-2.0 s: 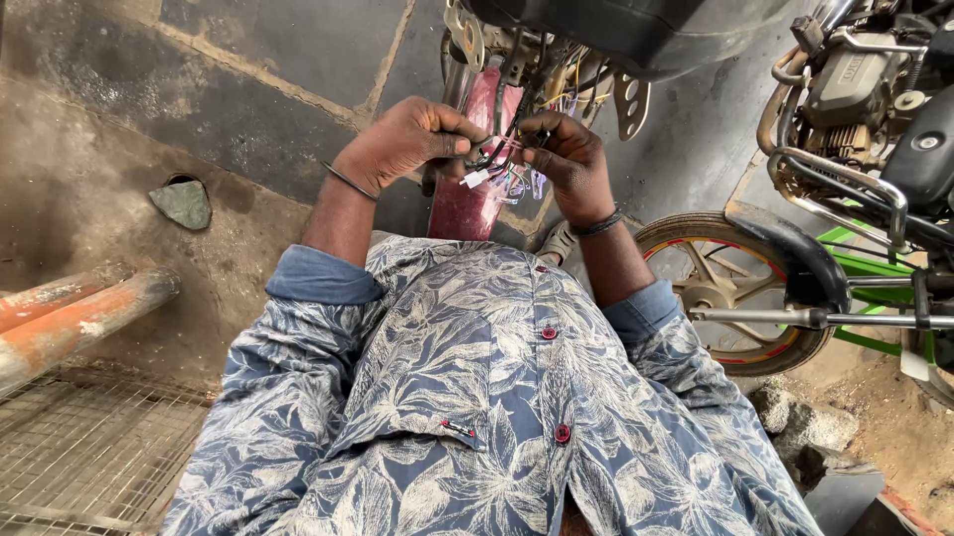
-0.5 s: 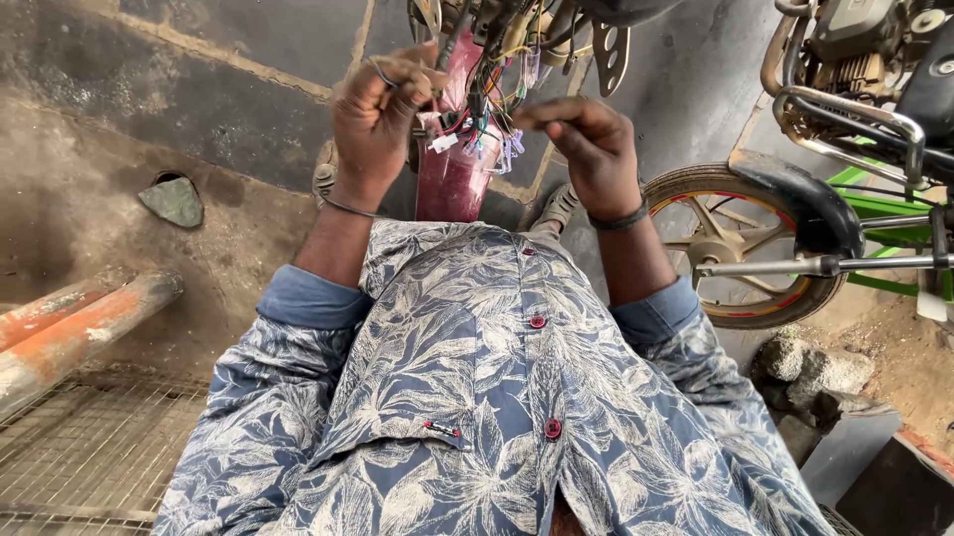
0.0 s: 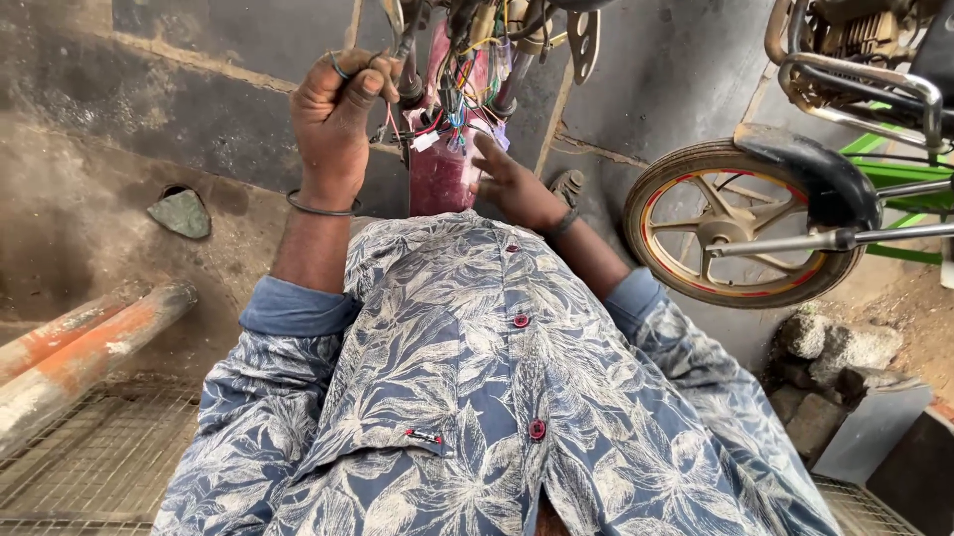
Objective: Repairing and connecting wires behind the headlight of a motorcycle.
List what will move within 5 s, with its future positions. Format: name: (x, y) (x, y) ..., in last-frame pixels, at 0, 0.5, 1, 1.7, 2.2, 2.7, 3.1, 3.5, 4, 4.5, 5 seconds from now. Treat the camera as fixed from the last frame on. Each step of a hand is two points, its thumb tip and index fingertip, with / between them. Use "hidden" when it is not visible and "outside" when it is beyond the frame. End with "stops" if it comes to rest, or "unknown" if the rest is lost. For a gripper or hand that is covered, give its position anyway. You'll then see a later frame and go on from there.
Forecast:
left hand: (379, 79)/(380, 63) (377, 82)/(380, 69) (376, 83)/(377, 68) (348, 73)/(364, 70) (352, 81)/(364, 76) (344, 83)/(356, 73) (340, 82)/(357, 73) (338, 85)/(355, 79) (319, 86)/(337, 75) (325, 87)/(343, 73) (341, 92)/(343, 71)
right hand: (472, 186)/(478, 135) (473, 152)/(456, 133) (491, 134)/(468, 134) (495, 153)/(468, 147) (485, 162)/(462, 138) (482, 165)/(462, 149) (487, 162)/(473, 168) (488, 173)/(486, 165) (529, 131)/(515, 109) (497, 185)/(487, 170) (560, 204)/(541, 196)

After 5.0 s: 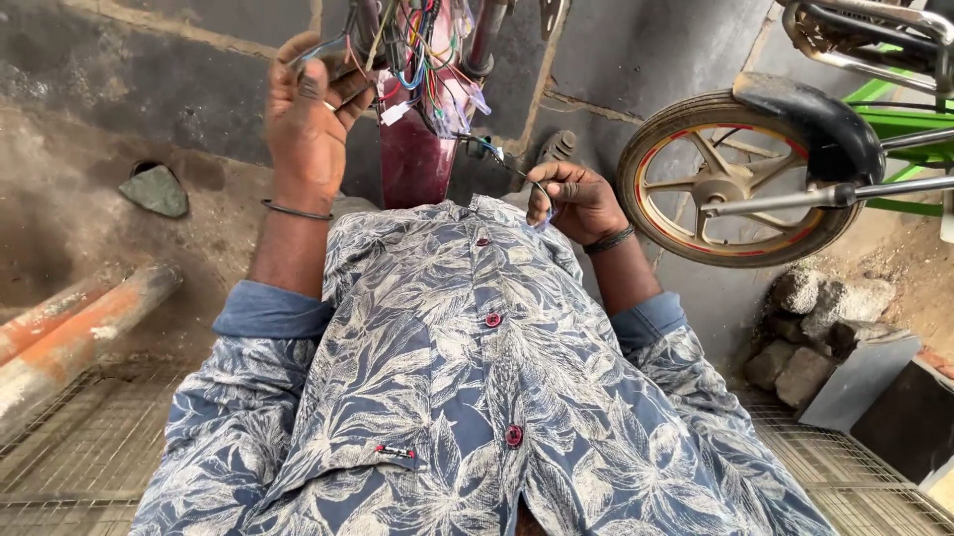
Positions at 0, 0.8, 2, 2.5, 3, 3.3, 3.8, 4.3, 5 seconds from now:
multicoloured wiring harness with connectors: (434, 71) (437, 75) (463, 80) (392, 58) (384, 61) (387, 60) (382, 57) (389, 58) (412, 60)
left hand: (311, 68)/(312, 43) (415, 138)/(412, 138) (447, 196)/(445, 153) (390, 186)/(387, 154) (344, 160)/(335, 157) (365, 171)/(339, 139) (358, 179)/(339, 115) (367, 185)/(355, 121) (322, 222)/(305, 178)
right hand: (555, 185)/(534, 176) (481, 182)/(480, 184) (450, 227)/(434, 225) (404, 156)/(374, 156) (403, 173)/(364, 183) (404, 197)/(380, 198) (395, 195)/(368, 199) (399, 210)/(388, 214) (404, 209)/(392, 191)

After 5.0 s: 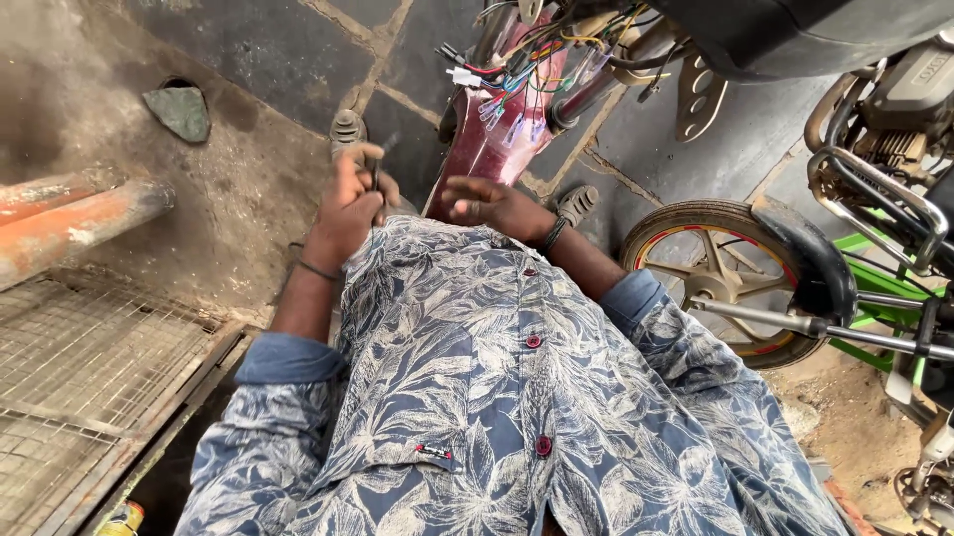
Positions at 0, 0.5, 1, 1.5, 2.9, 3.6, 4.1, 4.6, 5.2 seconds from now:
multicoloured wiring harness with connectors: (514, 77) (523, 94) (522, 75) (516, 87) (573, 125) (557, 121) (556, 117) (559, 117) (550, 118)
left hand: (377, 198)/(378, 151) (416, 179)/(415, 164) (464, 104)/(483, 77) (445, 116)/(452, 82) (533, 173)/(537, 155) (501, 143)/(510, 140) (487, 119)/(486, 104) (528, 176)/(524, 154) (495, 168)/(506, 152)
right hand: (458, 209)/(445, 189) (467, 178)/(444, 168) (480, 203)/(472, 195) (535, 84)/(520, 76) (571, 152)/(564, 162) (581, 177)/(560, 155) (552, 195)/(546, 162) (547, 198)/(540, 177) (561, 181)/(552, 169)

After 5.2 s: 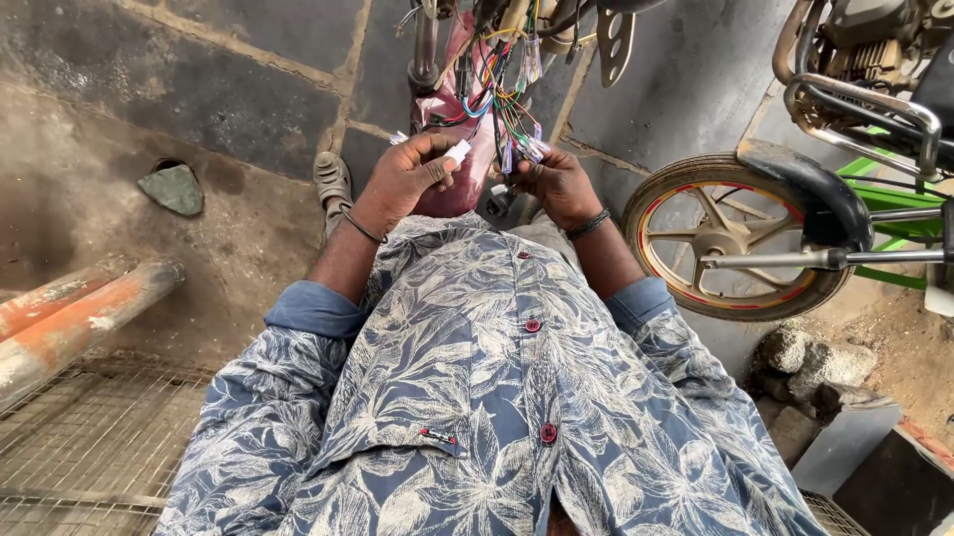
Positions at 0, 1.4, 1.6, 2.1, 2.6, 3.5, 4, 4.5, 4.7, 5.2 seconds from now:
multicoloured wiring harness with connectors: (495, 104) (426, 85) (425, 80) (435, 73) (447, 76) (469, 86) (476, 101) (461, 88) (470, 86) (467, 75)
left hand: (452, 163)/(462, 146) (342, 89)/(377, 103) (354, 98)/(393, 113) (356, 85)/(388, 95) (381, 89)/(400, 93) (405, 116)/(418, 104) (491, 184)/(488, 165) (492, 168)/(513, 142) (482, 178)/(500, 162) (420, 57)/(420, 30)
right hand: (523, 163)/(513, 153) (479, 174)/(466, 134) (549, 110)/(544, 87) (564, 86)/(566, 87) (593, 100)/(592, 95) (598, 101)/(583, 88) (562, 103)/(546, 95) (501, 69)/(485, 65) (510, 74)/(504, 69) (544, 87)/(544, 65)

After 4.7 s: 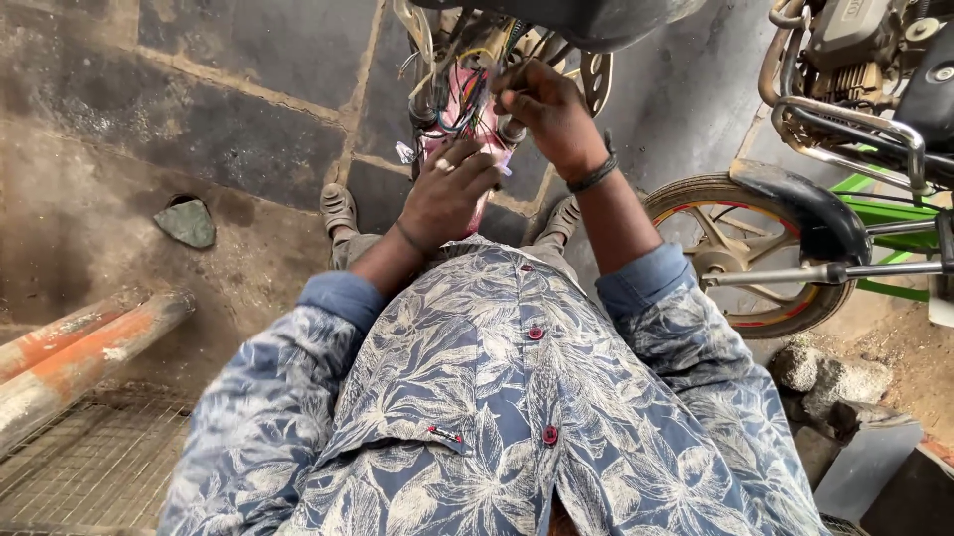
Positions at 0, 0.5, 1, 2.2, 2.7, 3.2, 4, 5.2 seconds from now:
multicoloured wiring harness with connectors: (468, 104) (466, 95) (483, 105) (488, 102) (482, 105) (493, 110) (493, 108) (653, 227)
left hand: (484, 191)/(500, 174) (421, 81)/(421, 57) (479, 85)/(481, 89) (498, 126)/(494, 104) (486, 131)/(487, 112) (524, 136)/(507, 118) (514, 125)/(509, 111) (699, 257)/(715, 259)
right hand: (505, 92)/(499, 87) (538, 102)/(537, 82) (511, 83)/(502, 62) (541, 118)/(531, 105) (543, 109)/(530, 102) (542, 96)/(536, 107) (540, 100)/(534, 108) (708, 239)/(701, 237)

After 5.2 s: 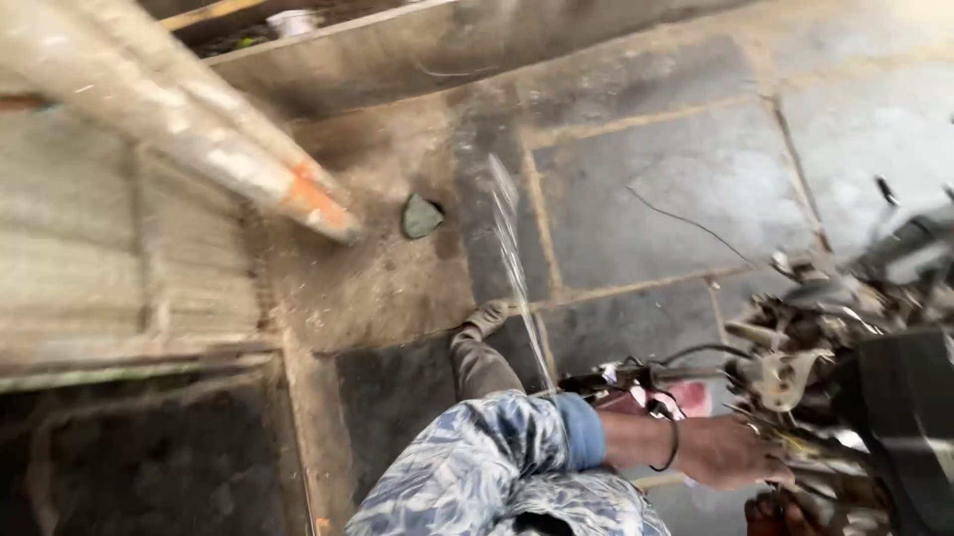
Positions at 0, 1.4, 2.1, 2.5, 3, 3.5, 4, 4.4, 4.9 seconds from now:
multicoloured wiring harness with connectors: (715, 424) hidden (593, 258) (601, 276) (593, 275) (595, 275) (593, 271) (597, 261) (578, 284)
left hand: (775, 478)/(793, 478) (639, 254)/(655, 222) (609, 284)/(611, 262) (605, 298)/(606, 280) (601, 300)/(600, 286) (600, 299)/(607, 284) (608, 300)/(613, 286) (603, 289)/(609, 274) (568, 293)/(559, 277)

